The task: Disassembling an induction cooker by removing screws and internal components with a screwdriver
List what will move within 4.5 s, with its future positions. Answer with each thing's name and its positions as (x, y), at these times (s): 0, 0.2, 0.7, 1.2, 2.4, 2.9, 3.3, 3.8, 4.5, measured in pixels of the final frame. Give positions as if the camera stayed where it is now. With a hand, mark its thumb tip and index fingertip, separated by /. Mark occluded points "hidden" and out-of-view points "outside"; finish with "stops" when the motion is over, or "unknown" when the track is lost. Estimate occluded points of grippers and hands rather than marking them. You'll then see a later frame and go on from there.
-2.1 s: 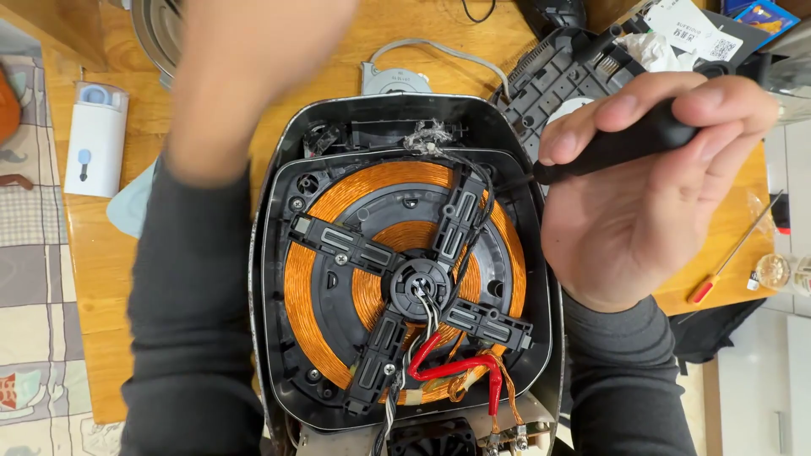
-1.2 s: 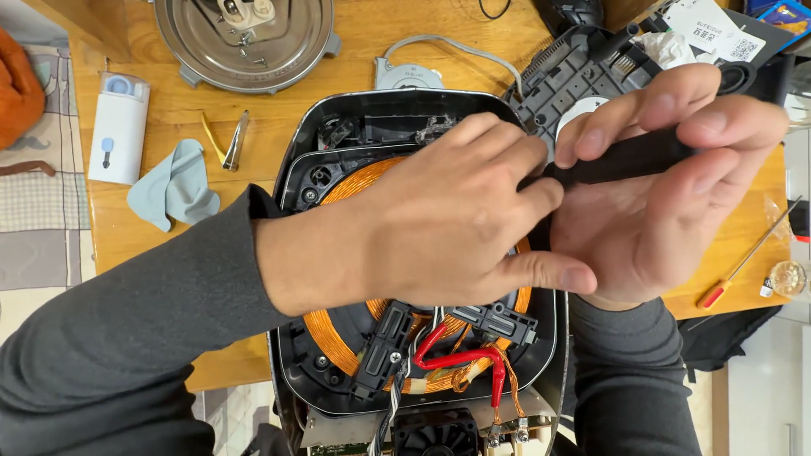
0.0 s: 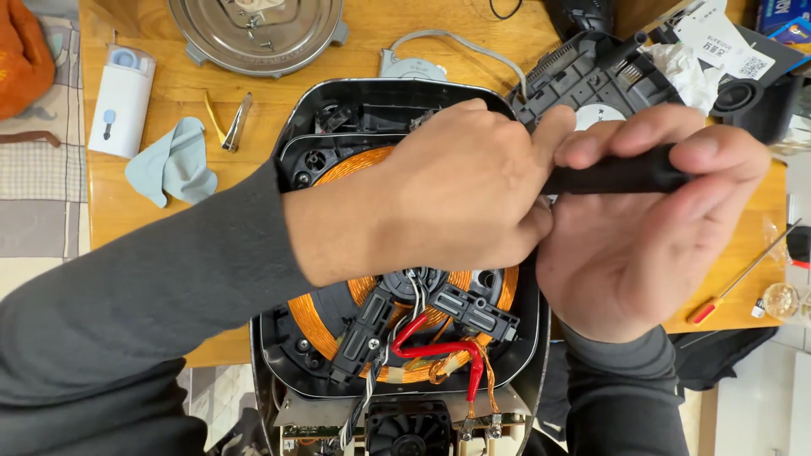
black-handled screwdriver: (602, 176) (594, 175) (586, 176) (579, 192) (579, 214) (578, 215) (572, 233) stops
left hand: (538, 206)/(543, 151) (544, 211)/(551, 152) (536, 213)/(551, 145) (532, 213)/(557, 129) (533, 223)/(560, 137) (527, 223)/(553, 147) (535, 226)/(548, 157) (542, 232)/(549, 162) (539, 231)/(555, 163)
right hand: (694, 180)/(681, 162) (673, 187)/(675, 168) (632, 155)/(602, 140) (571, 168)/(596, 198) (563, 216)/(612, 266) (547, 219)/(603, 264) (551, 237)/(607, 290) (546, 220)/(601, 278) (555, 233)/(616, 297)

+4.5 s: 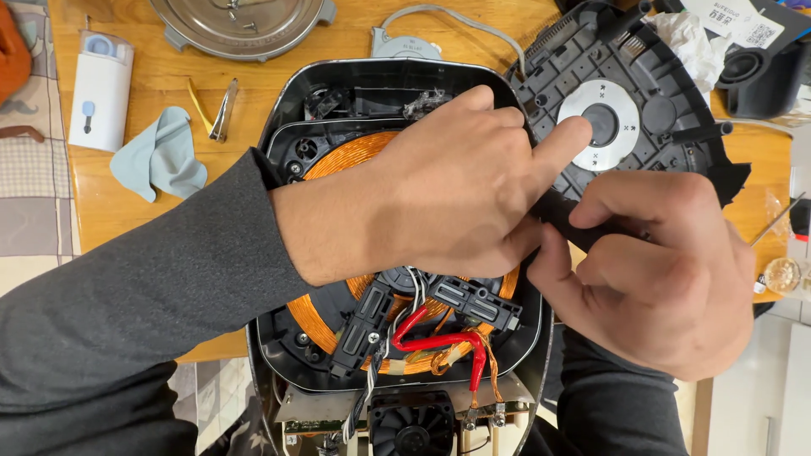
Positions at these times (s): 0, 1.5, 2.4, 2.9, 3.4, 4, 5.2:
black-handled screwdriver: (573, 223) (572, 222) (582, 222) (693, 249) (677, 269) (662, 346) (557, 356)
left hand: (541, 220)/(557, 149) (539, 218)/(561, 146) (543, 212)/(565, 153) (496, 192)/(559, 192) (497, 453)/(488, 432) (494, 347)/(484, 354) (483, 333)/(462, 296)
right hand: (557, 221)/(620, 285) (559, 208)/(608, 261) (560, 195)/(611, 264) (708, 237)/(745, 246) (767, 374)/(776, 380) (604, 286)/(576, 272) (763, 408)/(754, 414)

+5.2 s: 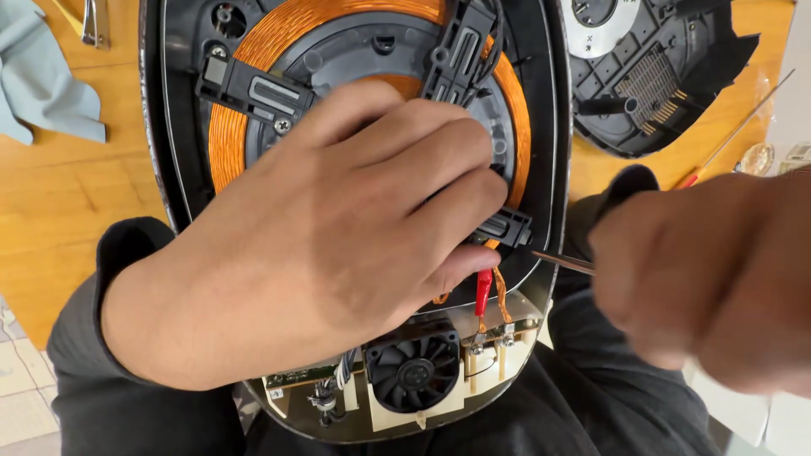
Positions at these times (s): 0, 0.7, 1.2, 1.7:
black-handled screwdriver: (585, 267) (640, 311) (694, 356) hidden
left hand: (489, 251)/(462, 208) (476, 277)/(470, 228) (499, 232)/(479, 205) (498, 250)/(480, 213)
right hand: outside (646, 369)/(702, 336) (800, 381)/(716, 376) (789, 383)/(779, 421)

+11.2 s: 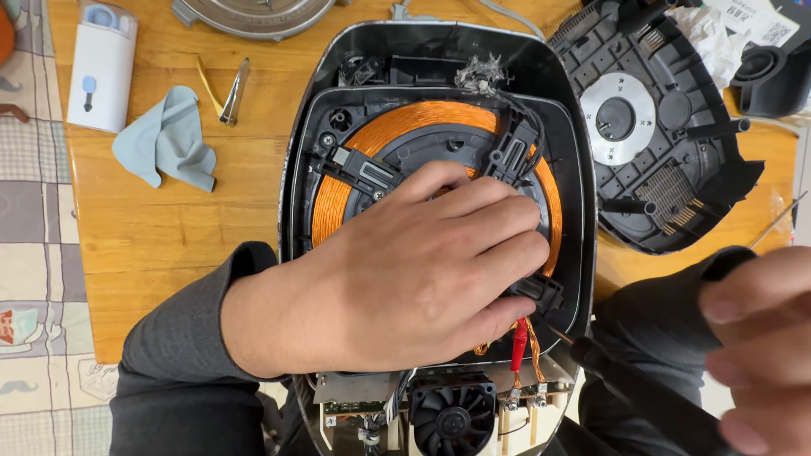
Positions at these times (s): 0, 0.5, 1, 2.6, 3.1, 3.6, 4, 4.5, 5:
right hand: (740, 300)/(743, 251) outside/(719, 450) outside/(694, 451) outside/(723, 454) outside/(699, 444) outside/(711, 434) (750, 447)/(715, 428) outside/(720, 433) outside/(718, 439)

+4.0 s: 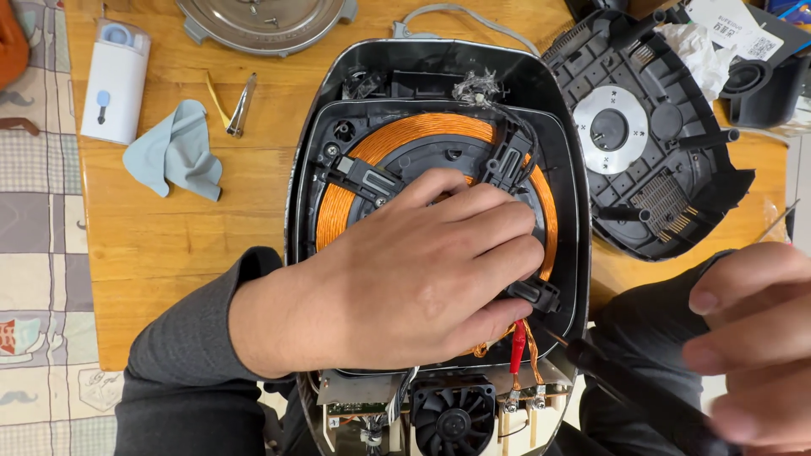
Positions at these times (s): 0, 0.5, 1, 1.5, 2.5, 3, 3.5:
right hand: (748, 443)/(713, 426) (770, 454)/(718, 431) outside/(716, 436) (755, 449)/(722, 448) (770, 385)/outside (773, 431)/outside outside/(701, 446)

